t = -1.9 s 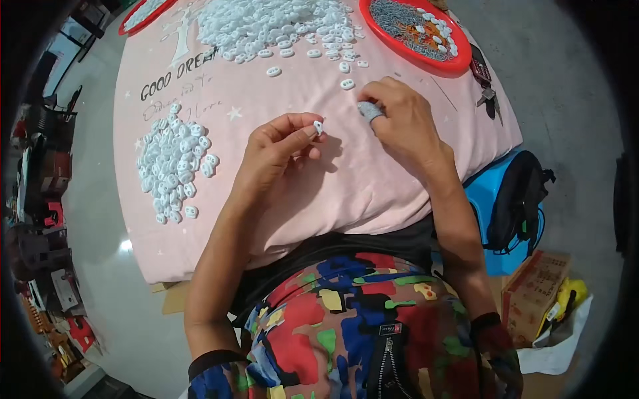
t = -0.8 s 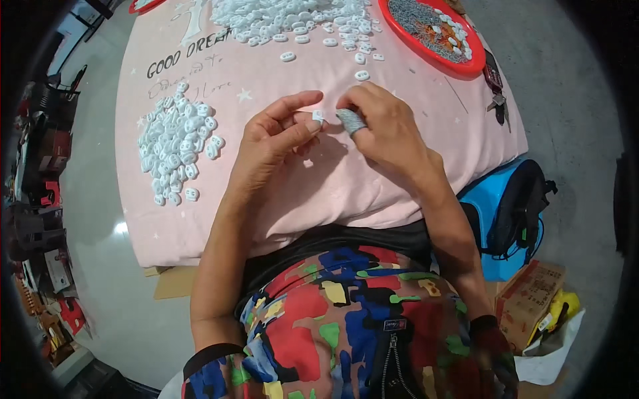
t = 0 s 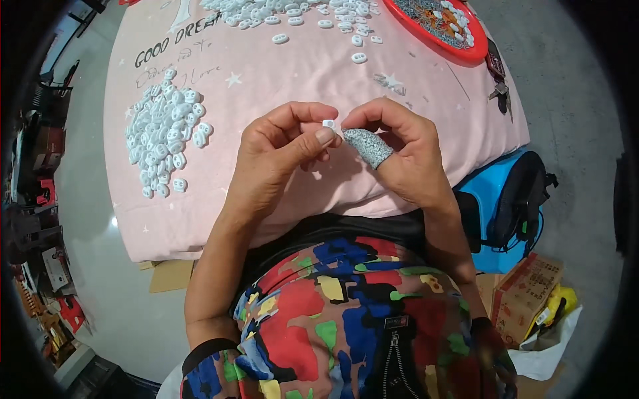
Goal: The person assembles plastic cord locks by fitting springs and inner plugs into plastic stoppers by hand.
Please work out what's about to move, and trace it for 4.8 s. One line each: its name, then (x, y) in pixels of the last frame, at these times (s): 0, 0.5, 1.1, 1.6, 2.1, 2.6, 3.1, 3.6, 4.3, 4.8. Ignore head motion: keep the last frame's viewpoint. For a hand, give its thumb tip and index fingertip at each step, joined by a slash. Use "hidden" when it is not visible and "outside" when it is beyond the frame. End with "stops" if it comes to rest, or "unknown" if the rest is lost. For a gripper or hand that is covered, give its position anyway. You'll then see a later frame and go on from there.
left hand: (326, 128)/(332, 118) (334, 141)/(336, 124) stops

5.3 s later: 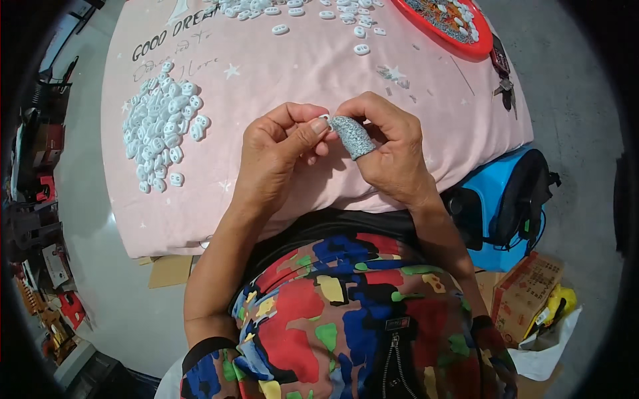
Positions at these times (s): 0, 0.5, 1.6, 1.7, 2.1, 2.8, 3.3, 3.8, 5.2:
small white inner plug: (326, 121) (325, 116) (320, 110) (320, 110) hidden hidden hidden (332, 124) (334, 126)
white oval stopper shell: (361, 49) (361, 49) (356, 46) (353, 47) (349, 108) (347, 112) (340, 120) (342, 119) (337, 115)
small metal spring: (334, 118) (334, 115) (327, 111) (327, 111) (323, 107) (330, 116) hidden hidden hidden
left hand: (319, 122)/(325, 116) (319, 116)/(323, 111) (316, 111)/(321, 108) (316, 111)/(320, 110) (310, 107)/(316, 106) (317, 115)/(323, 116) (327, 125)/(330, 123) (323, 123)/(330, 119) (318, 118)/(330, 122)
right hand: (345, 128)/(340, 117) (351, 120)/(344, 107) (375, 51)/(376, 42) (371, 53)/(372, 42) (362, 120)/(362, 105) (352, 125)/(346, 103) (347, 131)/(341, 111) (352, 131)/(344, 108) (333, 141)/(334, 94)

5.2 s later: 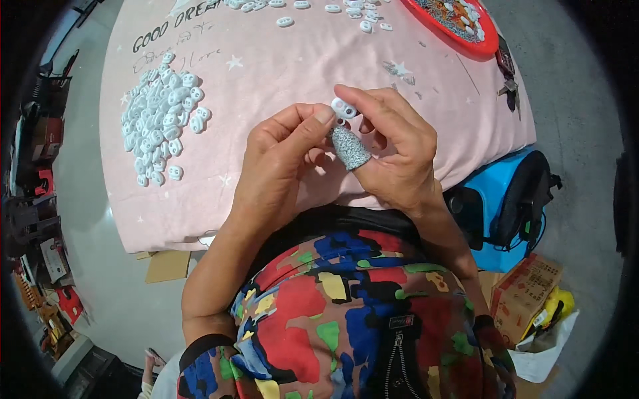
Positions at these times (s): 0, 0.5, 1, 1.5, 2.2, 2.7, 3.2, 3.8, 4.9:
white oval stopper shell: (343, 108) (344, 103) (341, 103) (335, 105) (341, 104) (342, 109) (344, 118) (345, 114) (322, 99)
left hand: (323, 111)/(335, 116) (325, 114)/(332, 118) (321, 111)/(330, 116) (316, 112)/(324, 115) (317, 107)/(329, 113) (318, 109)/(330, 115) (330, 116)/(336, 128) (340, 117)/(337, 115) (320, 107)/(318, 115)
right hand: (338, 135)/(340, 87) (357, 123)/(345, 92) (353, 124)/(342, 93) (346, 124)/(336, 94) (352, 126)/(342, 93) (336, 139)/(339, 93) (346, 145)/(338, 100) (352, 133)/(342, 104) (359, 128)/(359, 126)

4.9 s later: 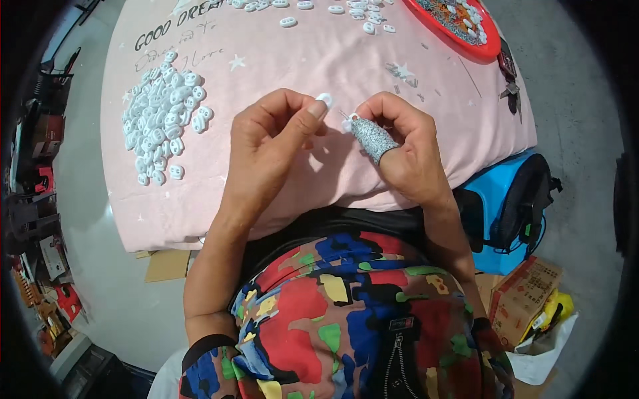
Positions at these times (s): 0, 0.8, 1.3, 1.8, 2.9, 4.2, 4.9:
white oval stopper shell: (324, 101) hidden hidden hidden (322, 107) (334, 120) (337, 122)
small metal spring: (340, 113) hidden hidden hidden (343, 116) (343, 126) hidden
left hand: (323, 108)/(321, 117) (331, 119)/(331, 122) (334, 127)/(331, 130) (320, 118)/(320, 119) (309, 103)/(322, 102) (326, 125)/(332, 110) (328, 128)/(334, 113)
right hand: (361, 130)/(361, 128) (361, 130)/(355, 121) (356, 134)/(357, 125) (353, 128)/(350, 122) (355, 135)/(358, 121) (355, 139)/(356, 133) (358, 143)/(351, 131)

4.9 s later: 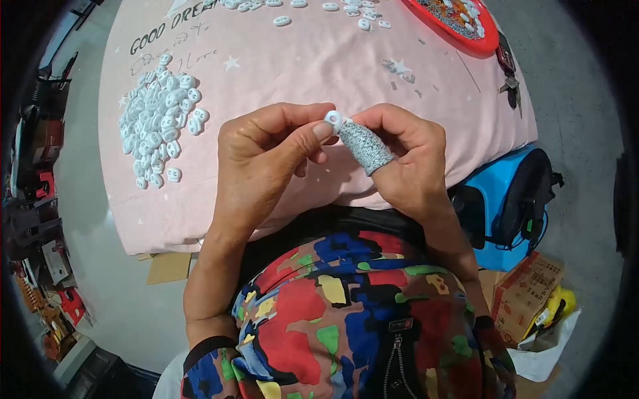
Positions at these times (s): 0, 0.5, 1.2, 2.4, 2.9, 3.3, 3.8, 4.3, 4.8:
small white inner plug: (345, 122) (346, 153) (355, 162) (359, 157) (356, 155) (356, 155) (357, 154) (357, 154) (358, 149)
white oval stopper shell: (332, 121) (338, 141) (354, 147) stops
left hand: (324, 127)/(329, 111) (328, 142)/(326, 119) (340, 145)/(342, 166) (345, 145)/(345, 162) (343, 140)/(345, 159) (351, 148)/(353, 163) (349, 150)/(352, 160) (341, 147)/(346, 157) (338, 144)/(344, 148)
right hand: (355, 141)/(347, 129) (352, 167)/(346, 127) (356, 171)/(349, 127) (371, 160)/(354, 121) (367, 163)/(370, 140) (372, 160)/(376, 145) (367, 169)/(380, 151) (372, 159)/(357, 126) (361, 156)/(359, 124)

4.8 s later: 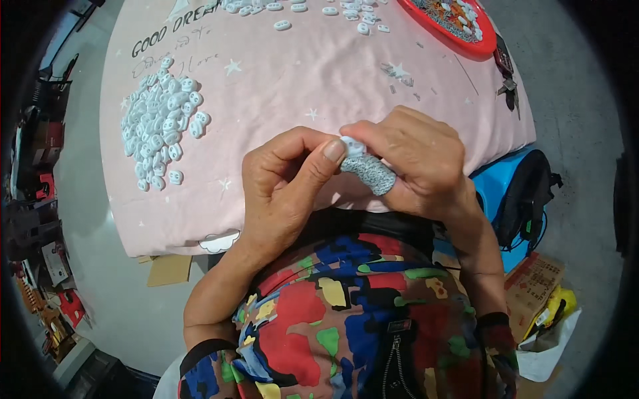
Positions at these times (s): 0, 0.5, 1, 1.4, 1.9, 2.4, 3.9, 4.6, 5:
white oval stopper shell: (351, 146) (193, 107) hidden hidden hidden hidden hidden hidden hidden
small metal spring: hidden hidden hidden hidden (414, 84) (411, 85) (396, 97) (393, 108) (367, 140)
white oval stopper shell: (282, 25) (282, 25) (281, 24) (314, 50) (314, 50) (314, 50) hidden hidden hidden
handful of white stopper shells: hidden hidden hidden hidden hidden (306, 25) (313, 60) stops
small white inner plug: hidden hidden hidden hidden hidden hidden hidden (354, 110) (358, 138)
left hand: (336, 148)/(342, 152) (192, 119)/(188, 105) (272, 27)/(277, 17) (306, 2)/outside (302, 21)/(301, 15) (305, 28)/(303, 22) (304, 34)/(310, 24) (350, 107)/(352, 105) (351, 135)/(355, 134)
right hand: (358, 159)/(356, 128) (413, 78)/(403, 60) (411, 75)/(404, 62) (413, 77)/(411, 63) (427, 94)/(426, 83) (420, 103)/(419, 90) (405, 107)/(402, 94) (400, 121)/(399, 104) (378, 145)/(373, 130)

